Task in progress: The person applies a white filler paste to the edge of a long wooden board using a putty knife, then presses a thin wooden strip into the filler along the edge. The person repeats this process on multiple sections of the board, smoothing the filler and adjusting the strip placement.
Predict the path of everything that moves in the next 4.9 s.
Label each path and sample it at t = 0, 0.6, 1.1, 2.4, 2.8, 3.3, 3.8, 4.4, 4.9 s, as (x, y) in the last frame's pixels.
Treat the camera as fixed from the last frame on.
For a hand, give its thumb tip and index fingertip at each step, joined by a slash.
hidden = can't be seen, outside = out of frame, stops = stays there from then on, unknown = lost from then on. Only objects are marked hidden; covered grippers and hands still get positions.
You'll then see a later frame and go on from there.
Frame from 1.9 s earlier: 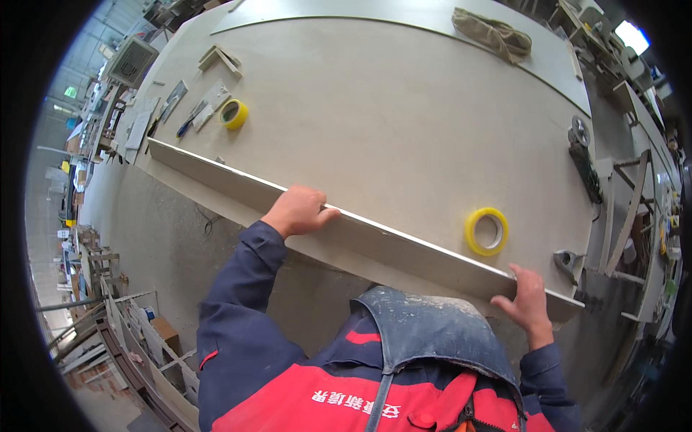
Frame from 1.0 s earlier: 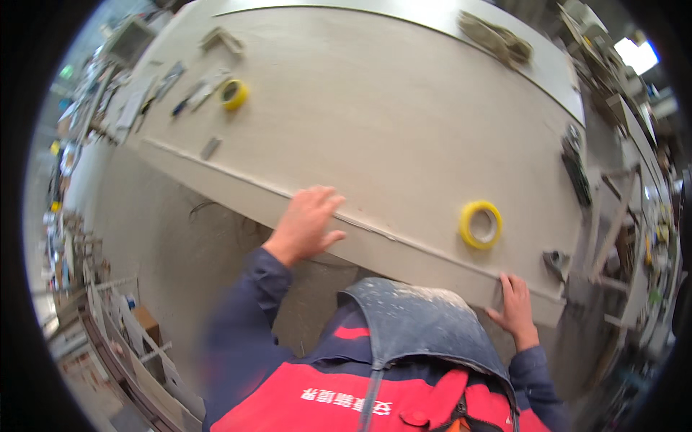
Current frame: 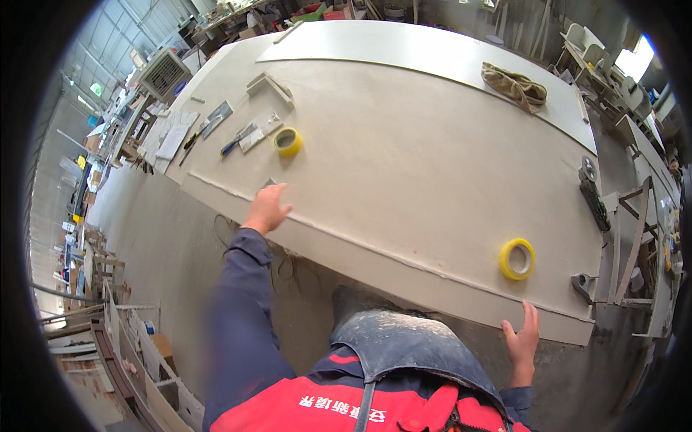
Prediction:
long beige board with raised edge strip: (373, 270) (373, 270) (373, 270) (393, 275) (392, 275) (388, 274) (385, 267) stops
blue-handled putty knife: (237, 140) (247, 142) (383, 218) (600, 335) (594, 330) (564, 323) (516, 309) (385, 264) (276, 215)
left hand: (290, 208)/(284, 183) (238, 158)/(237, 155) (350, 238)/(364, 221) (473, 327)/(495, 291) (472, 327)/(495, 291) (470, 327)/(489, 289) (375, 376)/(360, 358) (330, 382)/(315, 375) (316, 386)/(304, 386)
right hand: (505, 326)/(525, 302) (379, 275)/(396, 255) (355, 242)/(366, 228) (600, 343)/(600, 335) (592, 336)/(592, 328) (558, 331)/(558, 322) (515, 318)/(514, 308) (402, 269)/(405, 261) (291, 217)/(299, 214)

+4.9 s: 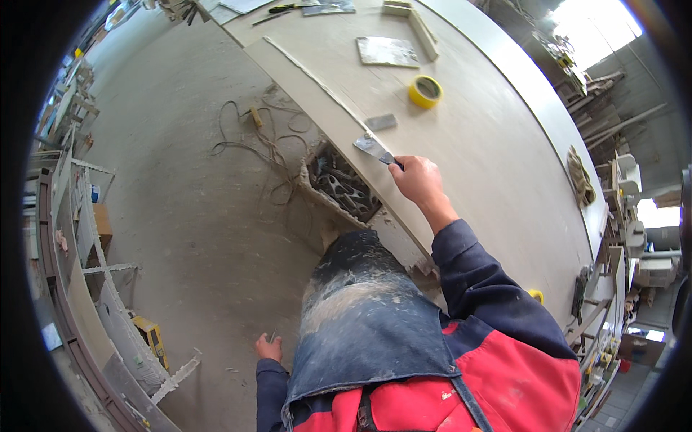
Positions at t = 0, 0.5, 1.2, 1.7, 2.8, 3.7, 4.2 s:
blue-handled putty knife: (383, 156) (313, 91) (269, 47) (390, 73) (342, 124) (354, 140) (286, 69)
left hand: (280, 339)/(264, 333) (257, 308)/(251, 309) (193, 194)/(189, 195) (205, 156)/(204, 155) (212, 162)/(211, 162) (197, 170)/(196, 171) (205, 160)/(203, 161)
right hand: (393, 167)/(396, 167) (320, 97)/(326, 99) (271, 50)/(280, 52) (383, 82)/(390, 84) (343, 138)/(350, 136) (354, 153)/(357, 150) (286, 75)/(292, 73)

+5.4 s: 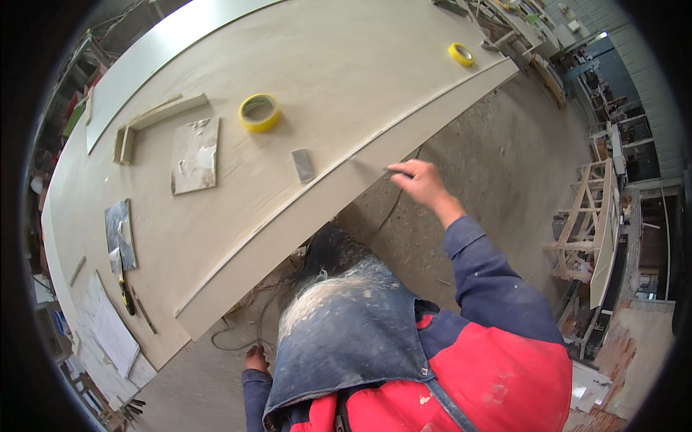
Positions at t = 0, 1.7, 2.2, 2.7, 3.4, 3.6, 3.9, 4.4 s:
long beige board with raised edge strip: (409, 134) (385, 148) (394, 151) (396, 138) (397, 137) (405, 136) (410, 137) (401, 131)
blue-handled putty knife: (387, 170) (238, 146) stops
left hand: (263, 345)/(261, 343) (281, 284)/(247, 245) (270, 283)/(243, 244) (252, 266)/(249, 245) (265, 263)/(266, 243) (266, 267)/(268, 244) (268, 267)/(270, 241) (261, 271)/(262, 244)
right hand: (394, 179)/(390, 168) (385, 165)/(385, 130) (434, 146)/(414, 109) (431, 115)/(420, 113) (438, 118)/(424, 117) (441, 118)/(426, 117) (442, 115)/(426, 112) (437, 113)/(418, 107)

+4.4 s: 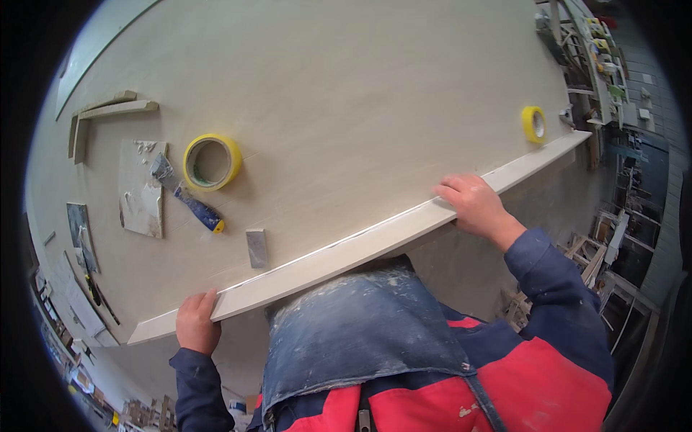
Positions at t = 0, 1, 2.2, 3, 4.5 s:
long beige board with raised edge strip: (398, 231) (416, 241) (396, 241) (380, 227) (414, 179)
left hand: (210, 315)/(212, 293) (203, 325)/(205, 303) (220, 313)/(220, 289) (231, 303)/(232, 274) (236, 318)/(207, 312)
right hand: (458, 206)/(441, 191) (498, 192)/(490, 180) (526, 173)/(515, 160) (530, 165)/(521, 144) (238, 226)/(230, 192)

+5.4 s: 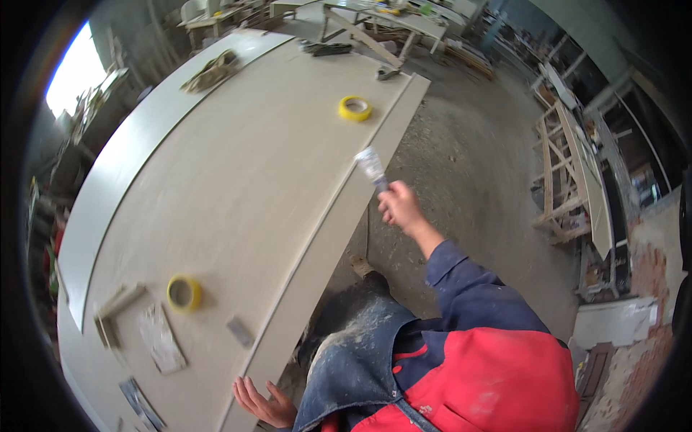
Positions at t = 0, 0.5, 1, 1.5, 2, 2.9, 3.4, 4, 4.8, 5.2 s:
blue-handled putty knife: (377, 177) (433, 91) (427, 85) (420, 97) (403, 128) (317, 282) (387, 160) (356, 183) (243, 389) outside
left hand: (265, 386)/(244, 378) (315, 324)/(294, 299) (324, 340)/(291, 310) (330, 329)/(297, 298) (333, 317)/(306, 291) (299, 397)/(269, 389) (336, 404)/(309, 407) (385, 395)/(365, 405) (373, 414)/(365, 422) outside
right hand: (381, 194)/(382, 192) (434, 100)/(434, 99) (428, 93)/(427, 93) (424, 107)/(421, 106) (408, 140)/(404, 141) (335, 289)/(329, 279) (405, 157)/(396, 151) (374, 172)/(360, 170) (258, 370)/(247, 363) (226, 428)/(218, 420)

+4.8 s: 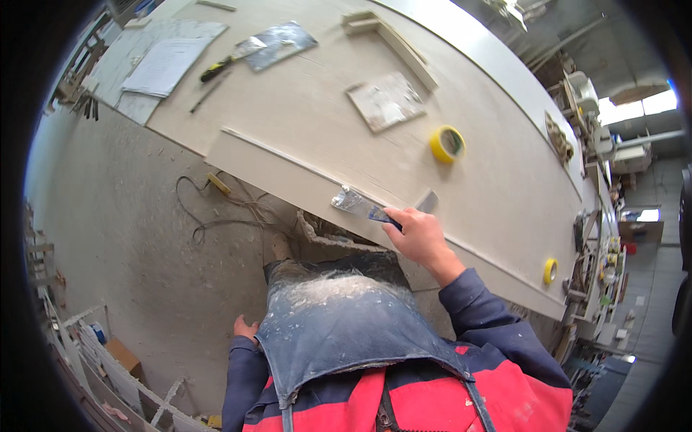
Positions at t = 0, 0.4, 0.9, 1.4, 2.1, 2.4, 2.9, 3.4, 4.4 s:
blue-handled putty knife: (368, 210) (267, 160) (301, 97) (387, 110) (368, 138) (248, 158) (224, 170) (348, 234) (363, 215)
left hand: (258, 324)/(243, 314) (221, 307)/(208, 299) (233, 316)/(223, 311) (207, 278)/(198, 269) (217, 288)/(208, 281) (214, 282)/(205, 276) (207, 306)/(199, 299) (202, 273)/(194, 261) (232, 283)/(223, 275)
right hand: (386, 227)/(387, 212) (281, 172)/(286, 161) (303, 120)/(312, 114) (385, 127)/(396, 122) (369, 152)/(374, 145) (252, 187)/(258, 186) (221, 191)/(232, 191) (345, 257)/(349, 253) (371, 235)/(368, 216)

